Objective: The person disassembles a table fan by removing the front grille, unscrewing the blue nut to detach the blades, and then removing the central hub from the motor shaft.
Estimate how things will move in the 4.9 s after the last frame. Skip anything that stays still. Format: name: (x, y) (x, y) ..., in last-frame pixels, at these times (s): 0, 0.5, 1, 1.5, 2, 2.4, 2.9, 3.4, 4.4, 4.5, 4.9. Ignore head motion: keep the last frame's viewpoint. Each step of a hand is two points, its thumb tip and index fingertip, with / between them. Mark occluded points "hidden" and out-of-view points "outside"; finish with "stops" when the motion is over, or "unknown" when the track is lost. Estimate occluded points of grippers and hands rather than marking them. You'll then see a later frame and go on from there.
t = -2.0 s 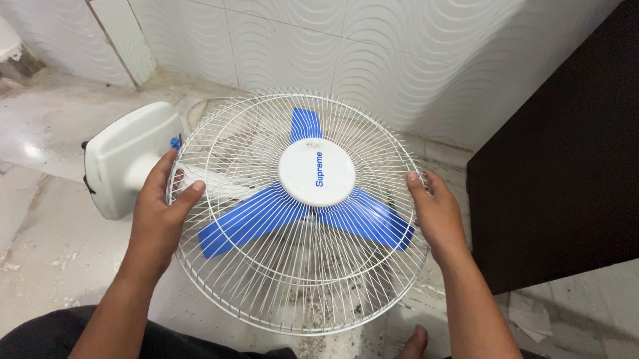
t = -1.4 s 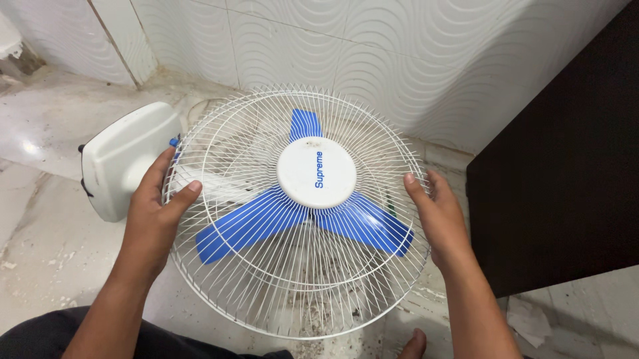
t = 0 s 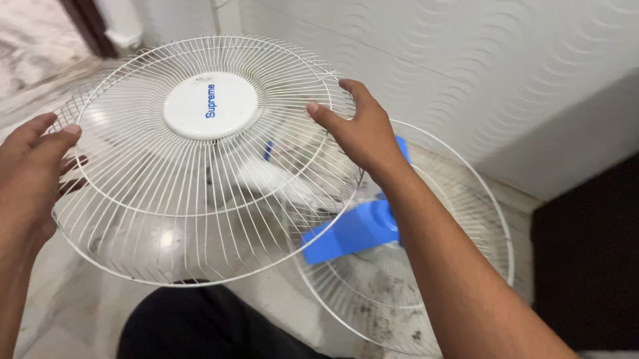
white wire front grille: (208, 138) (132, 156) (86, 200) (106, 202) (115, 207) (121, 201) (157, 195) stops
blue three-blade fan propeller: (379, 219) (379, 219) (379, 219) (379, 219) (379, 219) (379, 219) (379, 219) (379, 219) (406, 223) stops
left hand: (76, 133)/(51, 119) outside outside (5, 213)/outside (26, 218)/outside (43, 203)/(2, 177) (242, 137)/(216, 88) (392, 190)/(387, 148) (421, 222)/(411, 184) (407, 231)/(404, 185) (354, 206)/(339, 166)
right hand: (313, 110)/(345, 86) (196, 106)/(236, 86) (146, 157)/(185, 133) (164, 165)/(194, 145) (168, 193)/(203, 159) (167, 189)/(202, 150) (248, 153)/(265, 102) (447, 195)/(473, 156) (438, 234)/(450, 214) (437, 235)/(452, 212) (426, 239)/(444, 212)

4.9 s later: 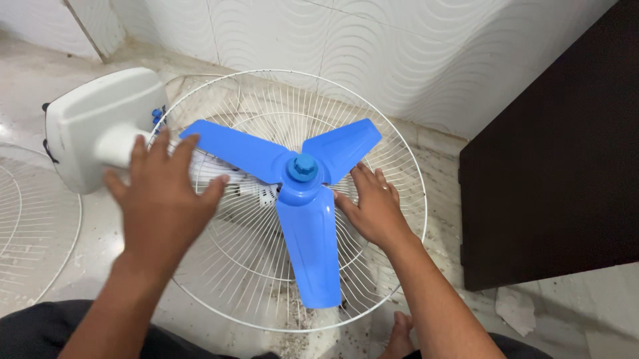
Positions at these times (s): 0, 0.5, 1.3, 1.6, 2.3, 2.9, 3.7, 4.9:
left hand: (225, 182)/(192, 138) (190, 173)/(170, 130) (189, 172)/(177, 145) (173, 162)/(172, 144) (292, 217)/(290, 164) (295, 224)/(293, 160) (288, 225)/(281, 150) (290, 224)/(287, 162)
right hand: (332, 195)/(350, 160) (335, 191)/(350, 157) (301, 183)/(308, 154) (305, 182)/(310, 154) (307, 187)/(318, 159) (300, 185)/(313, 164) (299, 193)/(320, 174) (301, 192)/(317, 168)

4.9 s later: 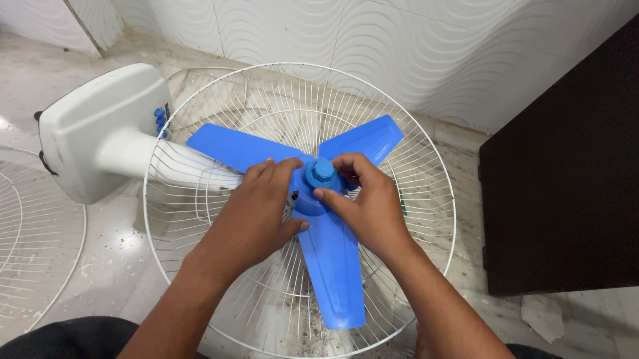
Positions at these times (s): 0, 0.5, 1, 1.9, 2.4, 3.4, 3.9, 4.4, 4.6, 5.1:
right hand: (317, 195)/(333, 168) (317, 196)/(336, 154) (317, 195)/(330, 163) (327, 191)/(322, 154) (323, 194)/(335, 148) (319, 199)/(320, 158) stops

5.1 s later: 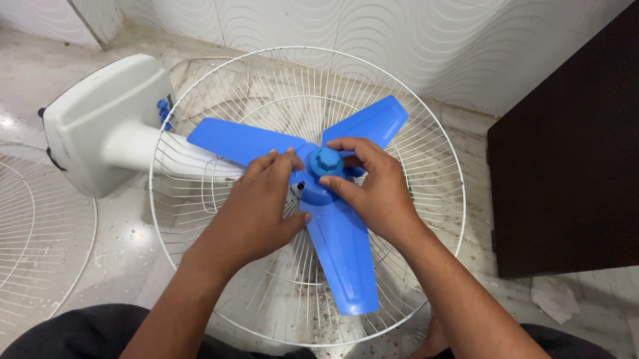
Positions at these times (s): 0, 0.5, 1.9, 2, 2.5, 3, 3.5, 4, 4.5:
left hand: (309, 219)/(299, 157) (308, 221)/(305, 157) (310, 224)/(306, 150) (310, 224)/(302, 144) (311, 222)/(296, 143) (310, 224)/(301, 147) (309, 223)/(297, 145) (307, 224)/(313, 151) (314, 223)/(314, 145)
right hand: (324, 183)/(330, 147) (329, 185)/(326, 143) (326, 180)/(328, 146) (326, 181)/(328, 145) (324, 180)/(330, 147) (320, 184)/(330, 150) (320, 192)/(317, 148) (325, 185)/(336, 156) (329, 183)/(339, 160)

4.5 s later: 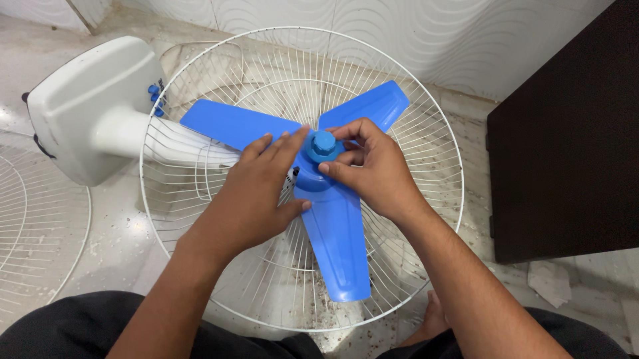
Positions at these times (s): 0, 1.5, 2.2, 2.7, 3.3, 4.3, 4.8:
left hand: (311, 208)/(308, 127) (309, 211)/(299, 123) (310, 213)/(298, 123) (309, 215)/(301, 127) (310, 210)/(300, 139) (306, 208)/(301, 125) (306, 209)/(304, 133)
right hand: (326, 166)/(335, 142) (316, 164)/(327, 128) (327, 166)/(319, 125) (318, 164)/(329, 133) (327, 153)/(331, 129) (323, 155)/(324, 131) (323, 158)/(324, 128)

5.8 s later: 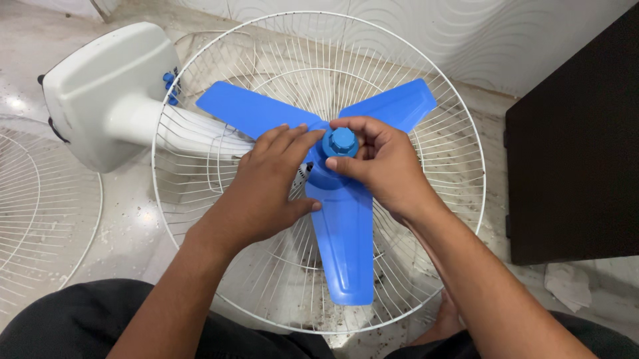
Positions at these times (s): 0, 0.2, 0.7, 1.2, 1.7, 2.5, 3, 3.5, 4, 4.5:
blue three-blade fan propeller: (330, 166) (330, 165) (327, 163) (328, 164) (325, 159) (342, 153) (351, 153) (337, 150) (334, 156) (338, 155)
blue blade nut: (341, 142) (340, 141) (336, 138) (336, 140) (335, 133) (345, 132) (352, 126) (339, 124) (340, 129) (341, 132)
left hand: (317, 210)/(320, 131) (317, 211)/(320, 131) (313, 210)/(314, 124) (316, 209)/(314, 131) (322, 208)/(309, 134) (338, 212)/(319, 125) (327, 249)/(329, 144) (319, 238)/(316, 134) (322, 226)/(319, 135) (321, 226)/(317, 138)
right hand: (329, 163)/(331, 128) (326, 164)/(332, 129) (329, 159)/(347, 138) (336, 159)/(341, 126) (335, 157)/(348, 129) (343, 167)/(348, 102) (351, 185)/(359, 100) (335, 181)/(342, 100) (345, 154)/(345, 110) (343, 161)/(347, 115)

